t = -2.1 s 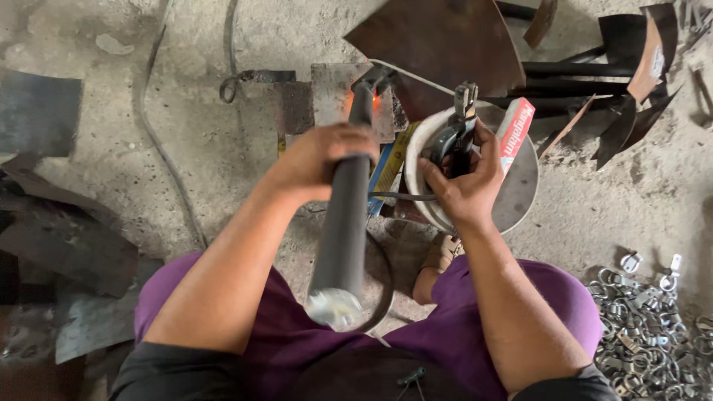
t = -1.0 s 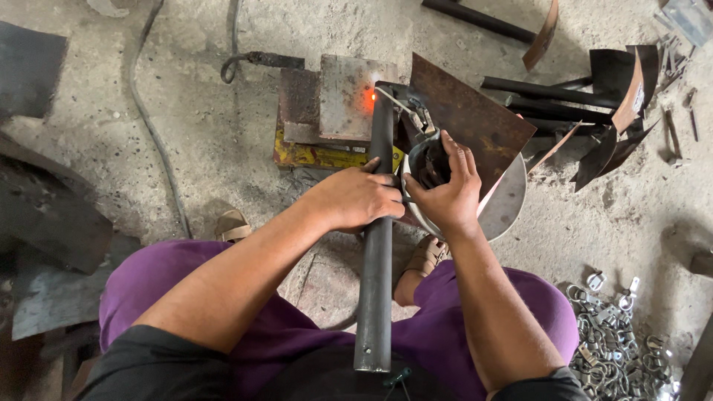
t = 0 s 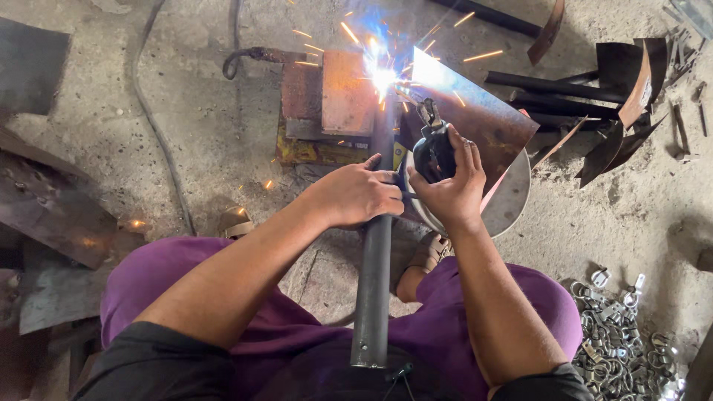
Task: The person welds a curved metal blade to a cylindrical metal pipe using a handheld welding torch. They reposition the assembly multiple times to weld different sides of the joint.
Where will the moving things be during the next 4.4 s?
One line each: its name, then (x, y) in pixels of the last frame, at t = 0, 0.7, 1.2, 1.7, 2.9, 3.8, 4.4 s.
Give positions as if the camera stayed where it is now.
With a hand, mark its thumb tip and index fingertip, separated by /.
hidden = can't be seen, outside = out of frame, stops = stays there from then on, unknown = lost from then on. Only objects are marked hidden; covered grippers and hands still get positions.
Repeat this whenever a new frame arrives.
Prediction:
left hand: (387, 208)/(389, 212) (376, 216)/(385, 217) (363, 222)/(370, 221) stops

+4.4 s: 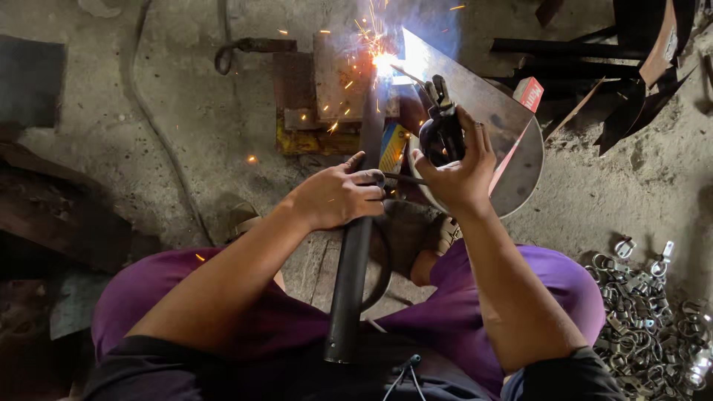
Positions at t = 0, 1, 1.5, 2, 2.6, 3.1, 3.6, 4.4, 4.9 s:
black welding electrode holder: (443, 128) (446, 128) (445, 127) (444, 131) (445, 144) (461, 141) (471, 145) (440, 149) (438, 149)
left hand: (367, 209)/(376, 210) (365, 210)/(372, 211) (365, 211)/(374, 211) (356, 218)/(359, 217) (356, 221)/(363, 218) (380, 217)/(406, 200) (379, 210)/(404, 197) (365, 220)/(378, 213) (364, 220)/(377, 211)
right hand: (419, 151)/(459, 105) (420, 151)/(460, 107) (421, 151)/(461, 110) (411, 151)/(459, 112) (415, 165)/(458, 135) (455, 155)/(463, 128) (481, 137)/(466, 137) (417, 178)/(458, 126) (414, 176)/(454, 126)

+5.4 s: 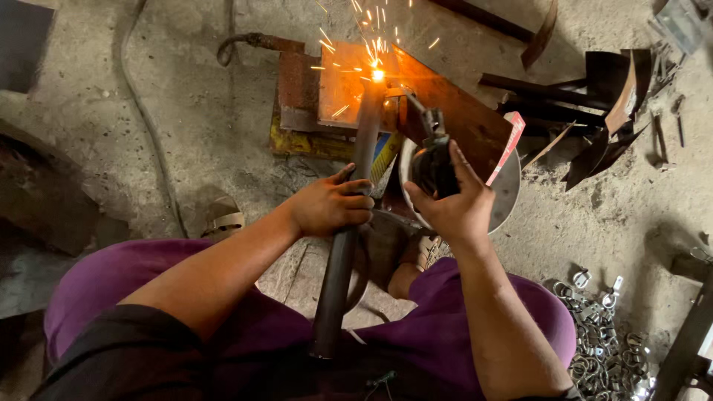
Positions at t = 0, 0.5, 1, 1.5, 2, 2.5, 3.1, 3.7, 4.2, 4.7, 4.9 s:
black welding electrode holder: (436, 158) (432, 160) (435, 161) (438, 158) (424, 155) (421, 153) (425, 152) (434, 146) (434, 158) stops
left hand: (350, 222)/(365, 215) (348, 223)/(363, 217) (351, 217)/(364, 215) (349, 214)/(366, 205) (348, 209)/(364, 193) (351, 201)/(363, 186) (353, 204)/(363, 186) (352, 205)/(362, 194) (352, 215)/(364, 208) stops
right hand: (407, 183)/(453, 138) (408, 185)/(451, 141) (412, 186)/(441, 140) (411, 182)/(454, 139) (396, 177)/(439, 131) (395, 178)/(438, 132) (398, 178)/(441, 134) (407, 176)/(453, 133) (403, 185)/(445, 136) stops

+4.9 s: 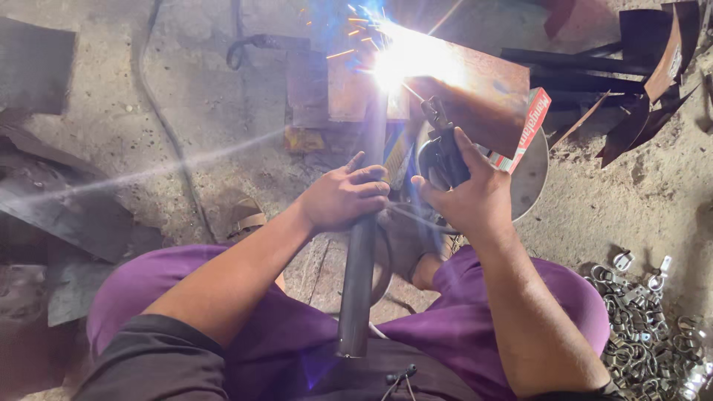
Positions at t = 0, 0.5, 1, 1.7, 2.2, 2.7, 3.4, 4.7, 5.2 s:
rusty curved blade with pipe handle: (375, 131) (375, 133) (375, 134) (375, 133) (375, 133) (371, 124) (294, 90) (321, 47) outside
black welding electrode holder: (447, 148) (446, 148) (446, 149) (448, 147) (447, 150) (467, 138) (443, 142) (616, 161) (709, 201)
left hand: (368, 215)/(381, 204) (367, 213)/(379, 203) (367, 213)/(379, 203) (368, 212)/(382, 203) (368, 212)/(380, 204) (366, 205)/(378, 179) (279, 120)/(267, 102) (305, 1)/outside outside
right hand: (417, 180)/(459, 129) (418, 180)/(460, 128) (421, 183)/(460, 131) (424, 181)/(460, 128) (420, 180)/(461, 127) (436, 169)/(478, 122) (417, 172)/(456, 122) (616, 181)/(646, 137) (712, 231)/(712, 181)

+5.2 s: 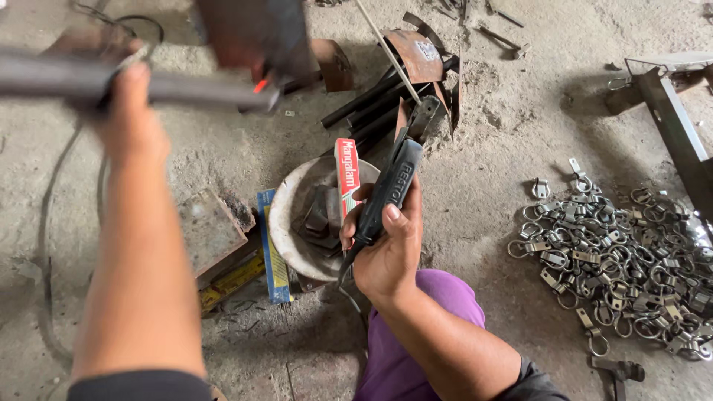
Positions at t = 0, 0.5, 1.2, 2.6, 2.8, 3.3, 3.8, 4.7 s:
rusty curved blade with pipe handle: (200, 89) (321, 92) stops
black welding electrode holder: (392, 184) (323, 195) (293, 210) hidden hidden hidden hidden (312, 213)
left hand: (135, 72)/(84, 59) (231, 249)/(211, 232) outside outside outside outside outside outside
right hand: (392, 211)/(398, 162) (323, 212)/(321, 181) (285, 190)/(282, 199) (228, 258)/(234, 262) (225, 268)/(230, 271) (237, 276)/(240, 278) (225, 263)/(229, 264) (302, 190)/(301, 199)

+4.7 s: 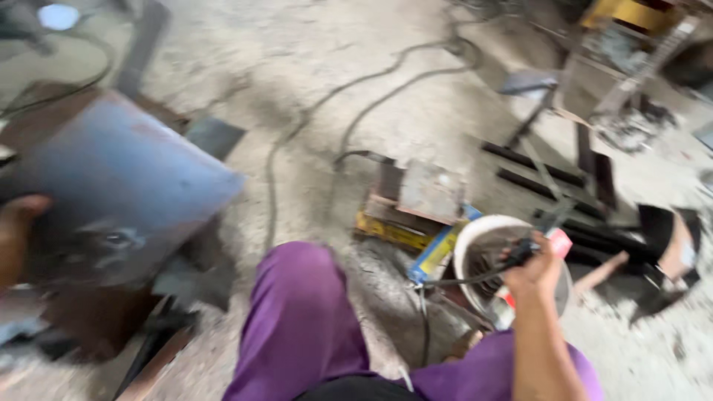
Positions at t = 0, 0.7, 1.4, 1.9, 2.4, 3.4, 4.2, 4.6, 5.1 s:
black welding electrode holder: (526, 247) (561, 250) (510, 248) (491, 245) (481, 253) (488, 234) (482, 230) (468, 227) (463, 229)
blue-grey curved blade with pipe handle: (117, 184) (475, 141) (431, 184) (429, 169) (424, 196) (435, 182) (445, 160) stops
left hand: (110, 192)/(66, 196) (463, 145)/(442, 138) (390, 193)/(397, 182) (389, 193)/(403, 185) (383, 185)/(405, 177) (420, 189)/(432, 169) (437, 165)/(439, 150) (437, 168)/(439, 150) (440, 172)/(435, 148)
right hand: (539, 229)/(528, 233) (562, 248)/(550, 251) (523, 244)/(508, 242) (499, 242)/(485, 242) (482, 249)/(473, 249) (469, 237)/(476, 240) (459, 232)/(489, 229) (439, 235)/(475, 230) (438, 232)/(466, 232)

